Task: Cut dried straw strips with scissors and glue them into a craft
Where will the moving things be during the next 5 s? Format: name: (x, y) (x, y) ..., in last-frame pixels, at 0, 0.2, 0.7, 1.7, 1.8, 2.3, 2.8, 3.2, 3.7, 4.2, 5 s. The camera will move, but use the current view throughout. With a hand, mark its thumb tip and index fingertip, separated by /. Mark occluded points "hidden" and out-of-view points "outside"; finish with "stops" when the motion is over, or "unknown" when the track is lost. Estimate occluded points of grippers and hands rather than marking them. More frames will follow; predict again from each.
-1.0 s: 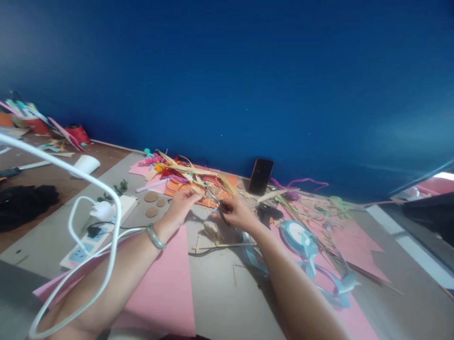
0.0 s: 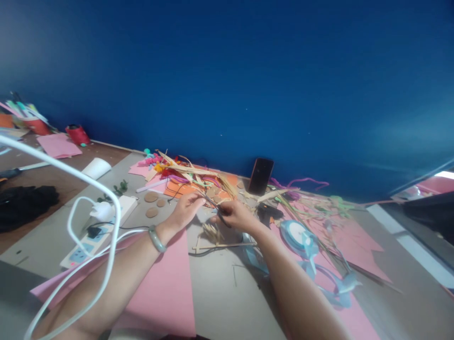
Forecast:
black-handled scissors: (214, 204) (214, 204) (218, 201) (225, 191) (226, 190) (216, 199) (212, 202) (211, 203) (211, 203) (218, 196) (213, 204)
left hand: (205, 200)/(208, 204) (205, 200)/(209, 204) (207, 200)/(206, 206) (210, 202)/(210, 206) (212, 204)/(211, 207) (204, 195)/(203, 198) (202, 195)/(201, 196) (202, 195)/(201, 197) (202, 194)/(201, 195) (205, 196)/(203, 200) (205, 199)/(206, 200)
right hand: (213, 219)/(228, 218) (213, 218)/(228, 218) (212, 211)/(228, 216) (213, 204)/(221, 211) (213, 202)/(220, 210) (207, 214)/(217, 211) (206, 218)/(222, 217) (206, 219)/(222, 218) (207, 216)/(222, 219) (210, 207)/(220, 213) (206, 218)/(219, 219)

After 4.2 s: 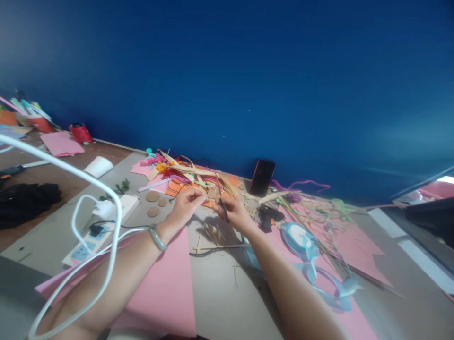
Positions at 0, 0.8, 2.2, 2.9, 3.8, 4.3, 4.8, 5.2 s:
black-handled scissors: (221, 196) (215, 205) (232, 190) (233, 190) (220, 203) (217, 206) (218, 206) (236, 193)
short dried straw strip: (209, 197) (209, 200) (218, 207) (217, 204) (210, 201) (208, 201) stops
left hand: (207, 197)/(205, 201) (207, 199)/(208, 201) (214, 215)/(214, 216) (215, 209)/(214, 212) (208, 200)/(206, 202) (207, 201)/(208, 201) (207, 201)/(209, 200) (207, 203)/(206, 206)
right hand: (212, 208)/(221, 214) (208, 219)/(220, 219) (220, 202)/(224, 207) (221, 201)/(224, 206) (215, 217)/(223, 216) (217, 221)/(232, 218) (218, 219)/(232, 219) (228, 197)/(234, 205)

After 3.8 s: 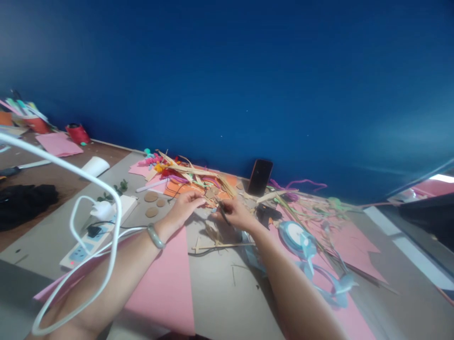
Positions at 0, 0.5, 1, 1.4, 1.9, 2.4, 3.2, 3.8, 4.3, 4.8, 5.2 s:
black-handled scissors: (219, 203) (215, 205) (216, 206) (234, 193) (236, 189) (228, 192) (226, 192) (230, 190) stops
short dried straw strip: (209, 200) (206, 200) (206, 201) (204, 202) (212, 210) hidden hidden hidden hidden hidden hidden
left hand: (206, 200)/(205, 202) (205, 201)/(206, 201) (205, 201)/(207, 200) (205, 203)/(204, 206) (210, 215)/(208, 215) (209, 221)/(210, 220) (202, 234)/(197, 237) (212, 201)/(211, 203) (205, 215)/(203, 215) (205, 204)/(205, 206) (200, 200)/(200, 203)
right hand: (213, 217)/(221, 215) (215, 221)/(230, 218) (216, 218)/(230, 218) (226, 196)/(232, 204) (231, 195)/(232, 200) (227, 199)/(225, 199) (227, 199)/(225, 198) (230, 197)/(229, 200) stops

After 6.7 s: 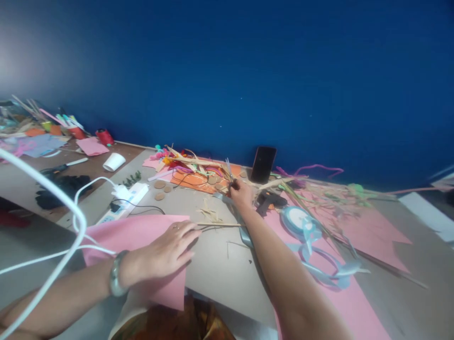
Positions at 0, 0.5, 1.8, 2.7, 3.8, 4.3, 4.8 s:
black-handled scissors: (231, 178) (233, 179) (232, 178) (231, 177) (309, 162) (306, 164) (258, 188)
pink paper sheet: (144, 250) (145, 256) (164, 261) (168, 255) (182, 260) (186, 257) (186, 255)
left hand: (193, 251)/(202, 234) (156, 271)/(158, 236) (111, 230)/(106, 219) (158, 268)/(166, 243) (220, 290)/(246, 271) (261, 326)/(271, 289) (267, 307)/(264, 284)
right hand: (229, 183)/(230, 187) (228, 183)/(230, 186) (227, 182)/(229, 186) (230, 185)/(230, 187) (305, 150)/(296, 161) (299, 151)/(293, 165) (263, 200)/(270, 204)

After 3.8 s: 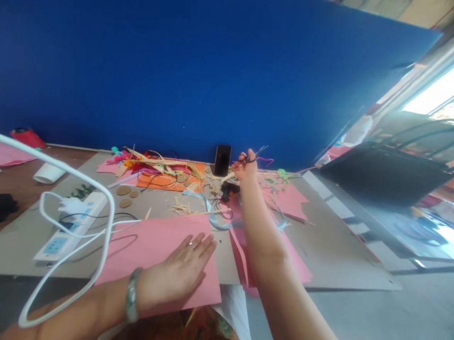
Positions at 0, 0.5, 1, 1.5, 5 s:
black-handled scissors: (253, 156) (251, 157) (220, 180) (220, 178) (208, 185)
left hand: (199, 269)/(217, 247) (232, 285)/(236, 256) (234, 270)/(231, 254) (232, 268)/(229, 252) (231, 254)/(235, 251)
right hand: (249, 147)/(244, 155) (245, 148)/(243, 158) (224, 189)/(230, 191) (223, 185)/(226, 186) unknown

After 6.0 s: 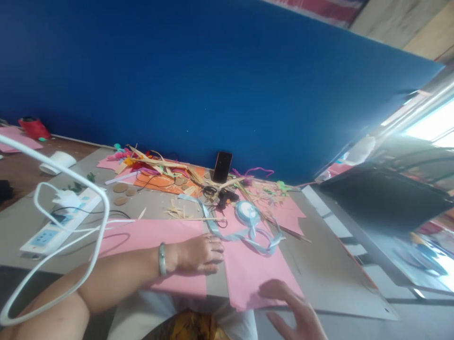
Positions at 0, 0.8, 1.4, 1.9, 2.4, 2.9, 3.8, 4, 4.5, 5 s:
pink paper sheet: (257, 262) (256, 260) (256, 261) (252, 262) (250, 261) (256, 258) (253, 257) (255, 261) (258, 268) (275, 283)
pink paper sheet: hidden hidden hidden hidden hidden (261, 305) (261, 305) (266, 307) (259, 324) (258, 324)
left hand: (220, 272)/(218, 266) (224, 295)/(233, 273) (217, 284)/(215, 282) (188, 299)/(200, 261) (222, 300)/(231, 275) (251, 286)/(241, 280) (242, 270)/(240, 277) (248, 268)/(247, 277) (249, 276)/(248, 280) (256, 288)/(252, 290)
right hand: (263, 310)/(256, 290) (259, 306)/(245, 280) (278, 302)/(270, 306) (276, 296)/(284, 312) (270, 295)/(279, 304) (275, 292)/(269, 293) (278, 279)/(275, 288) (277, 273)/(264, 269) (255, 246)/(245, 236) (253, 240)/(248, 231)

